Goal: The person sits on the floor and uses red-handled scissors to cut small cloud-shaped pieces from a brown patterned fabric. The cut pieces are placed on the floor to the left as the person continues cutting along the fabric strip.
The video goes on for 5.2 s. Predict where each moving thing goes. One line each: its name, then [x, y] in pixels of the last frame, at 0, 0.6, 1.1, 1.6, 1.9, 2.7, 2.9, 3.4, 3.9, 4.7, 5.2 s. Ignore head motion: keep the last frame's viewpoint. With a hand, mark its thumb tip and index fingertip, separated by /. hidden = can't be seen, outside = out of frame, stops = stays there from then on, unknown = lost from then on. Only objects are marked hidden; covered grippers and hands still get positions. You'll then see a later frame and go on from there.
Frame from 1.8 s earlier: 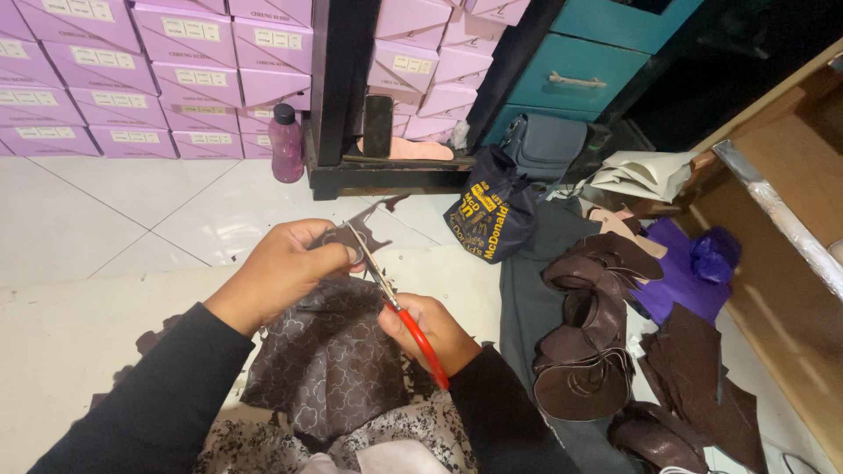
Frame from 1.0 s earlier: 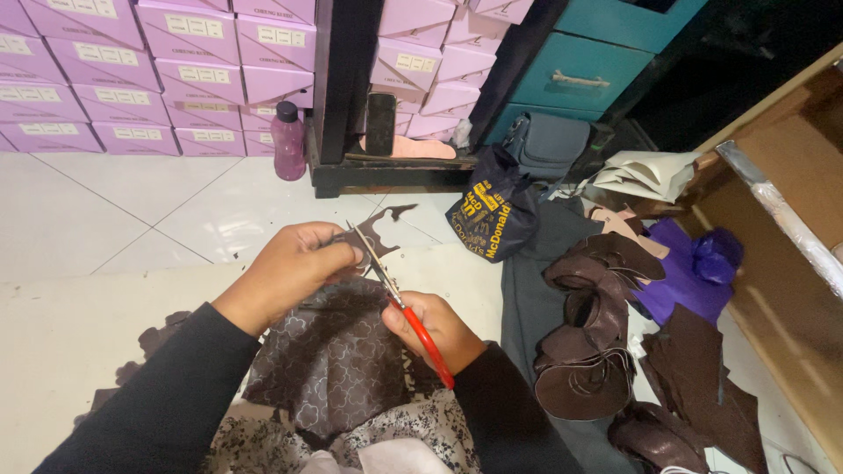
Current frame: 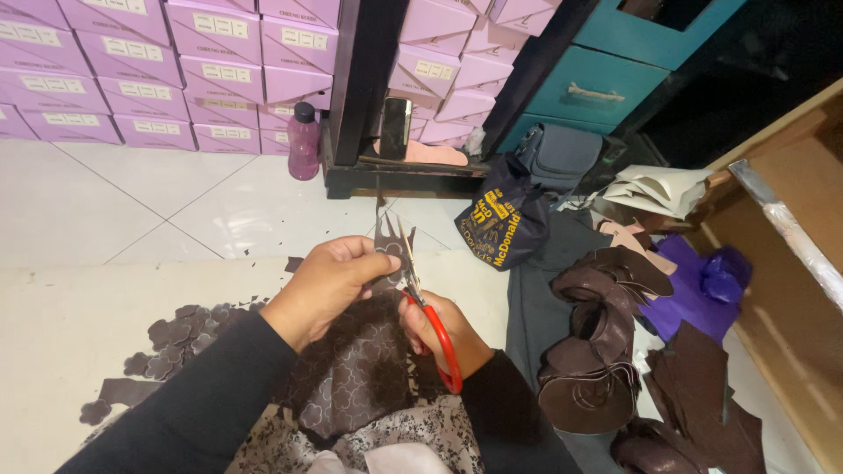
small brown fabric piece with cloud outline: [391, 253] [387, 251] [380, 255] [378, 259] [378, 256] [376, 241] [377, 242] [376, 240] [375, 230] [381, 234] [370, 232]
left hand: [394, 258]/[390, 267] [387, 262]/[389, 263] [375, 264]/[378, 265] [377, 259]/[382, 263] [377, 257]/[382, 261] [384, 249]/[382, 255] [387, 250]/[391, 254] [388, 252]/[395, 247] [375, 240]/[382, 245] [381, 247]/[387, 253] [369, 246]/[369, 257]
right hand: [412, 306]/[405, 324] [407, 306]/[413, 333] [400, 312]/[411, 336] [397, 312]/[402, 334] [400, 312]/[408, 335] [397, 298]/[398, 321] [397, 299]/[396, 320] [401, 297]/[404, 325] [399, 301]/[405, 328] [402, 302]/[411, 329] [397, 308]/[407, 334]

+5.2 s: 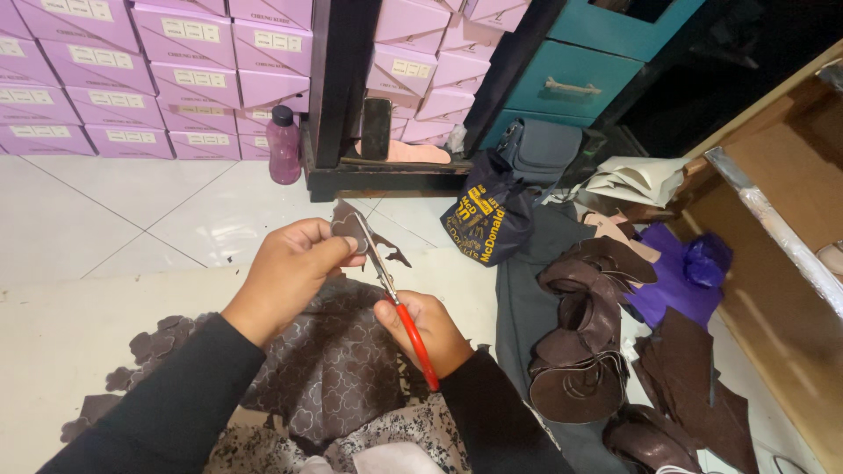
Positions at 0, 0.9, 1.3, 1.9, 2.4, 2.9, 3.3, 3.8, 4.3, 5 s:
small brown fabric piece with cloud outline: [349, 229] [351, 244] [359, 250] [361, 255] [363, 261] [365, 256] [366, 257] [363, 255] [347, 252] [354, 240]
left hand: [349, 243]/[349, 255] [359, 256]/[364, 251] [372, 258]/[373, 256] [369, 257]/[370, 254] [369, 260]/[365, 264] [371, 255]/[365, 258] [370, 252]/[374, 259] [369, 253]/[373, 256] [355, 254]/[357, 259] [365, 251]/[368, 256]
right hand: [380, 305]/[392, 331] [379, 312]/[384, 330] [386, 307]/[378, 321] [386, 300]/[390, 326] [385, 314]/[388, 330] [381, 304]/[384, 324] [382, 305]/[385, 323] [383, 301]/[384, 324] [379, 309]/[385, 330] [379, 307]/[376, 326]

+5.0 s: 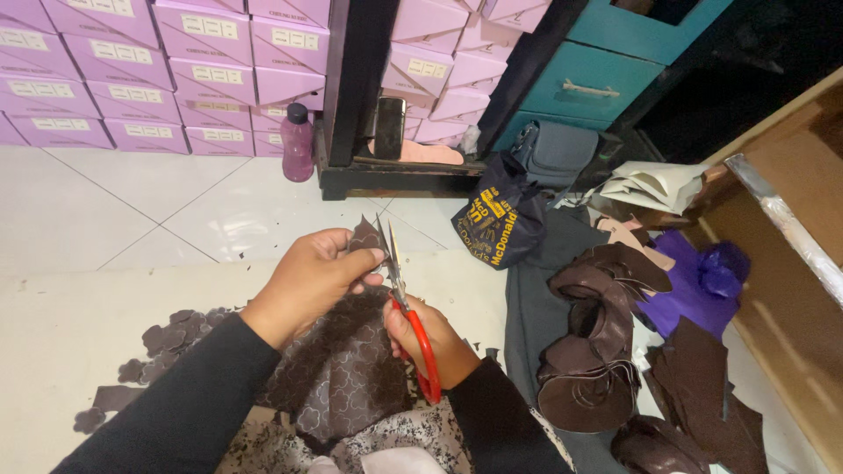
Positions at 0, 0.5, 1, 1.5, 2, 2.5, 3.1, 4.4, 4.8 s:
left hand: [379, 254]/[381, 259] [381, 248]/[383, 258] [379, 247]/[382, 255] [380, 253]/[381, 249] [373, 251]/[373, 263] [370, 251]/[372, 265] [369, 249]/[373, 262] [368, 255]/[358, 240] [363, 252]/[354, 238]
right hand: [391, 311]/[387, 329] [390, 306]/[388, 323] [391, 304]/[395, 330] [405, 303]/[404, 326] [386, 317]/[388, 332] [385, 311]/[389, 333] [389, 312]/[400, 337] stops

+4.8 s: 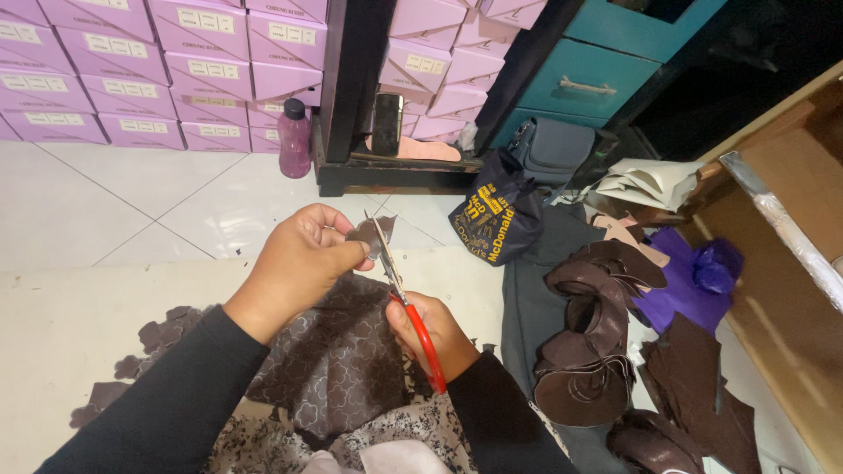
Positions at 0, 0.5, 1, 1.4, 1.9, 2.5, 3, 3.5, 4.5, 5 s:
left hand: [361, 246]/[351, 232] [370, 250]/[366, 242] [370, 249]/[366, 242] [376, 255]/[376, 261] [376, 252]/[376, 253] [368, 248]/[365, 250] stops

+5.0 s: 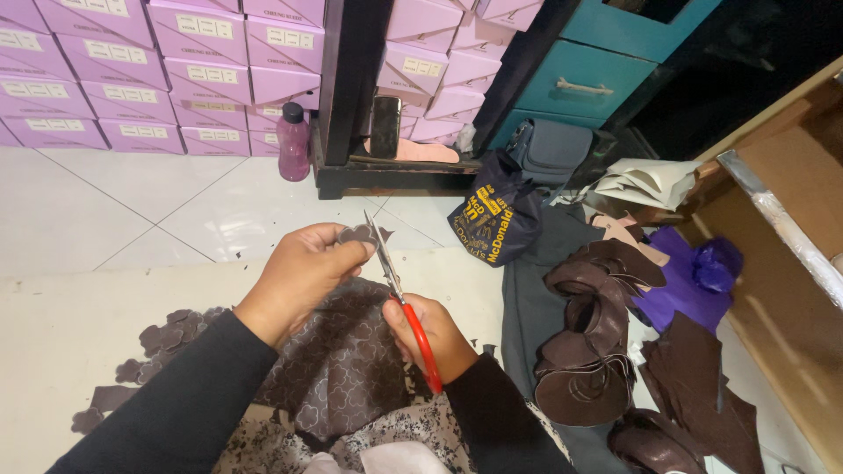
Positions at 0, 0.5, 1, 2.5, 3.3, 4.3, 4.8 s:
small brown fabric piece with cloud outline: [361, 240] [359, 248] [354, 248] [351, 261] [369, 265] [382, 262] [377, 260]
left hand: [368, 247]/[368, 255] [364, 253]/[361, 270] [357, 254]/[355, 266] [354, 267]/[354, 279] [372, 261]/[370, 262] [380, 259]/[376, 262] [377, 257]/[377, 258]
right hand: [388, 304]/[397, 333] [387, 309]/[395, 335] [383, 312]/[399, 339] [385, 322]/[389, 344] [394, 313]/[393, 331] [390, 304]/[392, 327] [395, 303]/[404, 331]

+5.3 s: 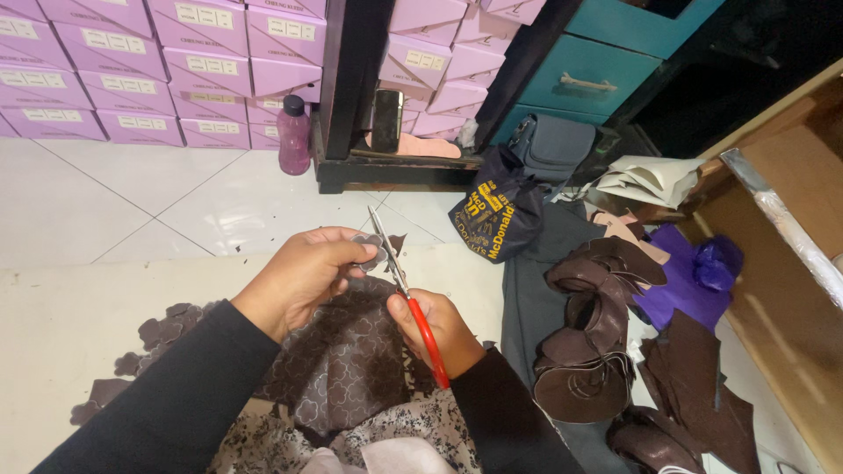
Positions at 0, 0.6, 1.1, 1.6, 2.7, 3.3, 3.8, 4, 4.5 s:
red-handled scissors: [408, 296] [406, 299] [437, 270] [430, 262] [460, 269] [448, 278] [438, 286] [440, 289] [428, 275]
small brown fabric piece with cloud outline: [370, 252] [358, 250] [324, 239] hidden hidden hidden hidden hidden hidden
brown patterned fabric strip: hidden hidden hidden hidden [331, 350] [312, 349] [341, 350] [347, 353] [371, 315]
left hand: [371, 249]/[373, 250] [361, 248]/[363, 253] [322, 228]/[336, 238] [163, 279]/[125, 277] [352, 366]/[329, 317] [308, 323]/[308, 313] [382, 376]/[344, 355] [367, 378]/[338, 349] [375, 315]/[364, 312]
right hand: [394, 299]/[403, 328] [391, 303]/[406, 332] [427, 268]/[427, 314] [421, 261]/[418, 297] [448, 274]/[447, 308] [430, 279]/[430, 305] [419, 292]/[422, 312] [420, 298]/[424, 314] [410, 283]/[420, 306]

